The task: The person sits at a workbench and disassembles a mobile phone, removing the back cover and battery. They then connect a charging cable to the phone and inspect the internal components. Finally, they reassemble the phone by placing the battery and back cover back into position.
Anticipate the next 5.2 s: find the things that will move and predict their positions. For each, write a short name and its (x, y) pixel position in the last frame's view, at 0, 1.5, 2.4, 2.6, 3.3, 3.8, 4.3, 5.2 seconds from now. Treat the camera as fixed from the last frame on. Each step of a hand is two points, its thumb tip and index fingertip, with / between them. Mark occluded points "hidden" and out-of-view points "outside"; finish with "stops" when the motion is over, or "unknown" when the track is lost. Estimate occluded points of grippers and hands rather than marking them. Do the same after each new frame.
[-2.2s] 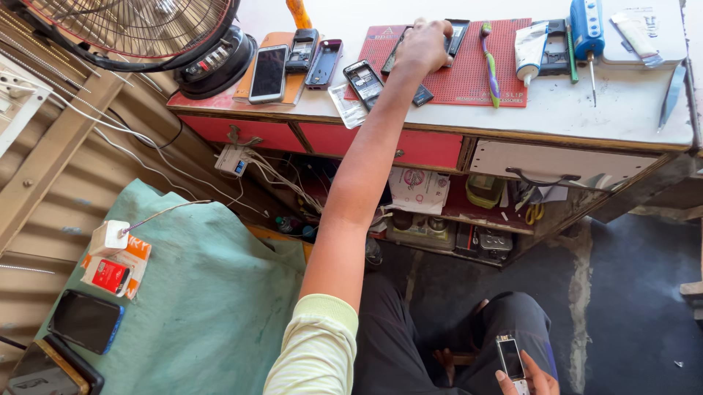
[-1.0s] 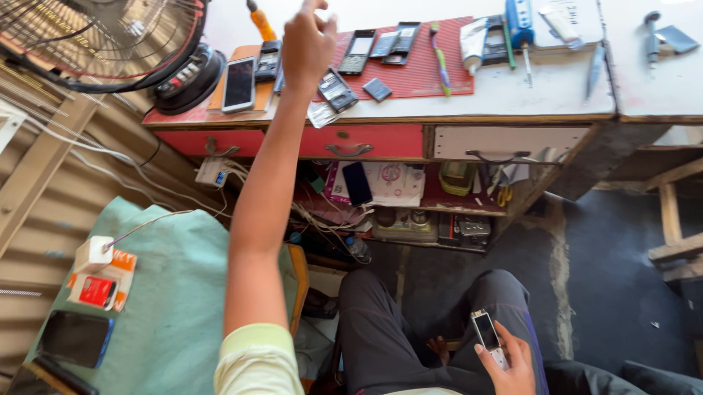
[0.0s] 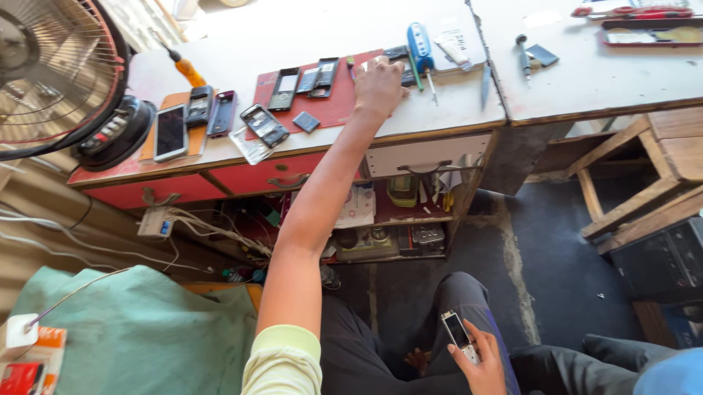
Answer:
phone circuit board with screen: (460, 336) (413, 270) (400, 263) (402, 262) (397, 261) (387, 260) (378, 267) (383, 275)
black phone back frame: (402, 66) (387, 271) (370, 261) (372, 261) (371, 261) hidden hidden hidden
left hand: (404, 87)/(397, 74) (413, 305)/(408, 293) (388, 278)/(379, 240) (388, 277)/(381, 240) (383, 274)/(378, 239) (340, 252)/(360, 235) (343, 253)/(352, 239) (363, 254)/(380, 245)
right hand: (450, 346)/(465, 319) (417, 278)/(416, 248) (409, 290)/(401, 246) (410, 289)/(404, 246) (406, 288)/(399, 237) (413, 260)/(409, 255) (401, 266)/(396, 255) (396, 277)/(389, 275)

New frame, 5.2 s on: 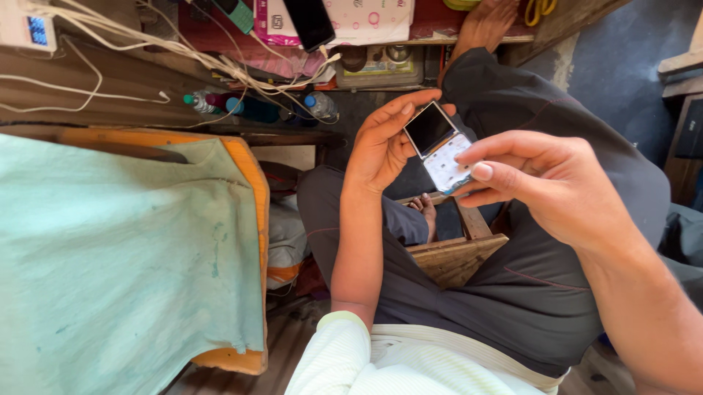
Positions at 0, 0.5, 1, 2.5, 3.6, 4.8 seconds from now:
phone circuit board with screen: (442, 147) (473, 92) (446, 103) (284, 78) (277, 78) (267, 72)
left hand: (406, 104)/(433, 90) (243, 65)/(244, 38) (389, 164)/(364, 104) (292, 85)/(277, 82) (288, 82)/(267, 81) (282, 73)/(250, 73)
right hand: (481, 165)/(461, 156) (508, 129)/(499, 121) (488, 128)/(485, 99) (301, 76)/(308, 66) (306, 89)/(306, 82) (308, 87)/(310, 83)

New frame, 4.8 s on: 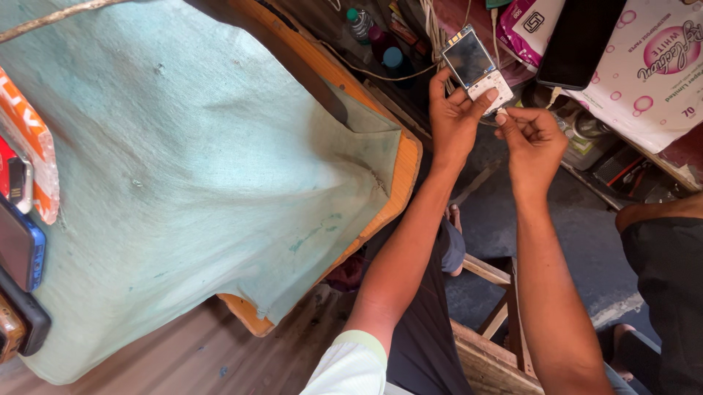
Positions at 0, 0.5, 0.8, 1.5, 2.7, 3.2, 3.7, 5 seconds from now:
phone circuit board with screen: (478, 70) (478, 70) (477, 70) (479, 71) (542, 145) (544, 218) (498, 220) (462, 265)
white charging cable: (501, 113) (502, 113) (501, 113) (507, 121) (520, 140) stops
left hand: (495, 86)/(459, 55) (497, 85)/(459, 55) (497, 84)/(460, 54) (497, 86)/(461, 56) (546, 172)/(537, 121) (530, 255)/(533, 194) (509, 247)/(498, 190) (428, 264)/(454, 225)
right hand: (502, 115)/(508, 112) (502, 113)/(509, 111) (501, 113)/(508, 111) (497, 110)/(509, 106) (561, 172)/(563, 154) (542, 252)/(544, 234) (499, 254)/(500, 235) unknown

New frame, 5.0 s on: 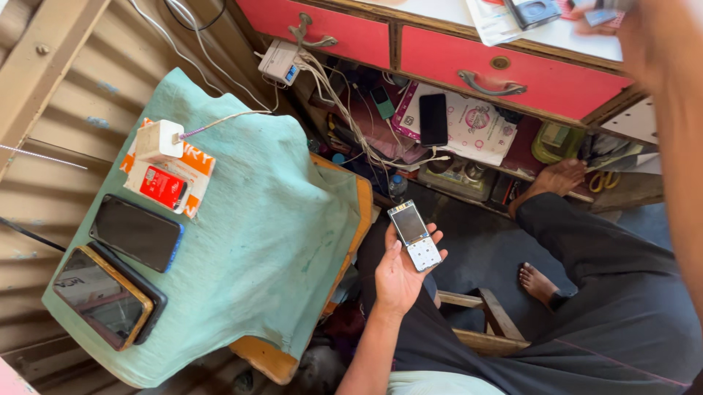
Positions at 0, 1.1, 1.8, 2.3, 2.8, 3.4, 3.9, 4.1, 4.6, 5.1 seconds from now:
phone circuit board with screen: (415, 236) (461, 226) (550, 293) (504, 244) (497, 226) (508, 227) (515, 222) (514, 220) (516, 219) (534, 212)
phone front casing with keypad: hidden outside (655, 175) (637, 193) (581, 221) (571, 217) (547, 217) (539, 215) (531, 217) (544, 208)
black phone back frame: hidden hidden hidden hidden (489, 236) (499, 236) (507, 226) (507, 224) (515, 222) (532, 214)
left hand: (396, 241)/(403, 216) (445, 233)/(444, 202) (514, 302)/(532, 246) (496, 266)/(471, 211) (509, 259)/(460, 206) (522, 263)/(476, 208) (532, 260)/(502, 204) (530, 257)/(501, 196) (530, 249)/(509, 197) (543, 233)/(536, 203)
right hand: outside outside/(594, 300) (656, 215)/(640, 171) (616, 247)/(631, 188) (544, 272)/(595, 207) (548, 269)/(580, 205) (547, 264)/(548, 208) (542, 262)/(541, 209) (535, 259)/(533, 209) (536, 224)/(545, 199)

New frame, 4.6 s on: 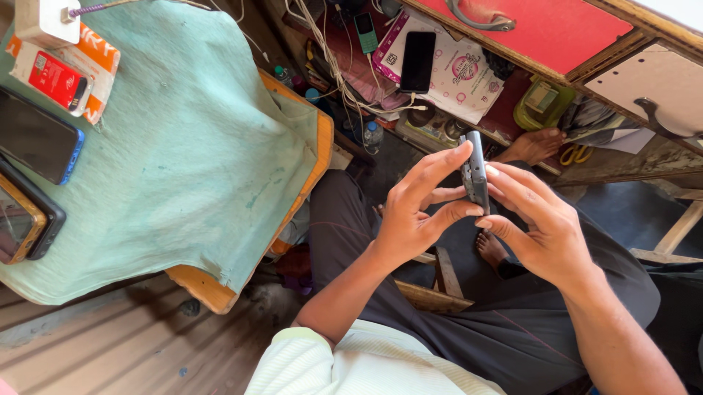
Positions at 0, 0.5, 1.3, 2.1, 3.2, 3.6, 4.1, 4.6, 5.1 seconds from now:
phone circuit board with screen: (468, 176) (489, 171) (480, 182) (493, 173) (455, 160) (444, 166) (452, 166) (439, 173) (448, 191)
phone front casing with keypad: (479, 172) (494, 165) (491, 162) (482, 162) (442, 157) (434, 159) (439, 162) (439, 173) (450, 187)
black phone back frame: (466, 178) (492, 173) (489, 179) (505, 173) (468, 157) (478, 162) (485, 152) hidden hidden
left hand: (475, 209)/(463, 148) (493, 195)/(491, 160) (471, 181)/(471, 137) (443, 196)/(459, 181) (432, 185)/(437, 146) (426, 186)/(432, 145) (430, 187)/(435, 146) (410, 189)/(427, 153) (425, 208)/(435, 167)
right hand: (478, 220)/(488, 167) (489, 185)/(504, 158) (498, 175)/(505, 161) (537, 149)/(539, 124) (454, 217)/(456, 188) (461, 221)/(463, 190) (462, 221)/(456, 193) (638, 54)/(654, 43) (480, 175)/(476, 148)

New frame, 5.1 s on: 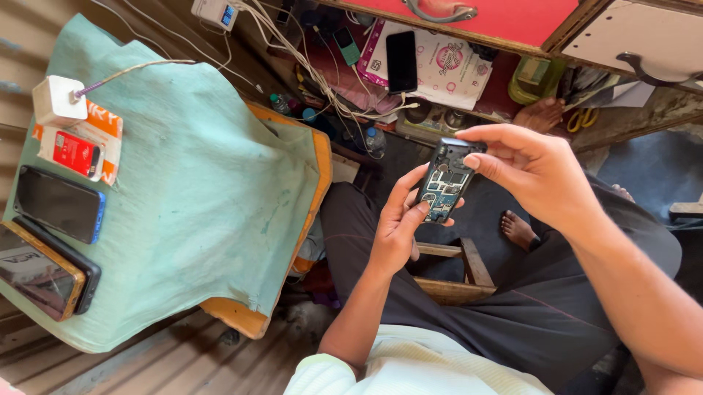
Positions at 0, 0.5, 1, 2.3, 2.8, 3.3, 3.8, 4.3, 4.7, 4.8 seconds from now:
phone circuit board with screen: (446, 183) (459, 165) (456, 165) (435, 187) (419, 185) (431, 169) (428, 171) (415, 159) (445, 165) (447, 165)
phone front casing with keypad: (447, 179) (460, 163) (458, 162) (435, 185) (420, 182) (432, 164) (430, 166) (415, 159) (445, 165) (447, 165)
left hand: (428, 204)/(430, 163) (433, 200)/(432, 166) (428, 187)/(427, 164) (431, 195)/(427, 187) (403, 184)/(398, 172) (416, 175)/(412, 158) (420, 181)/(411, 158) (413, 173)/(411, 155) (430, 158)/(437, 162) (431, 157)/(439, 160)
right hand: (472, 162)/(464, 137) (487, 150)/(485, 118) (480, 148)/(486, 124) (448, 193)/(449, 178) (435, 194)/(432, 167) (445, 175)/(446, 148) (438, 178)/(439, 146) outside unknown

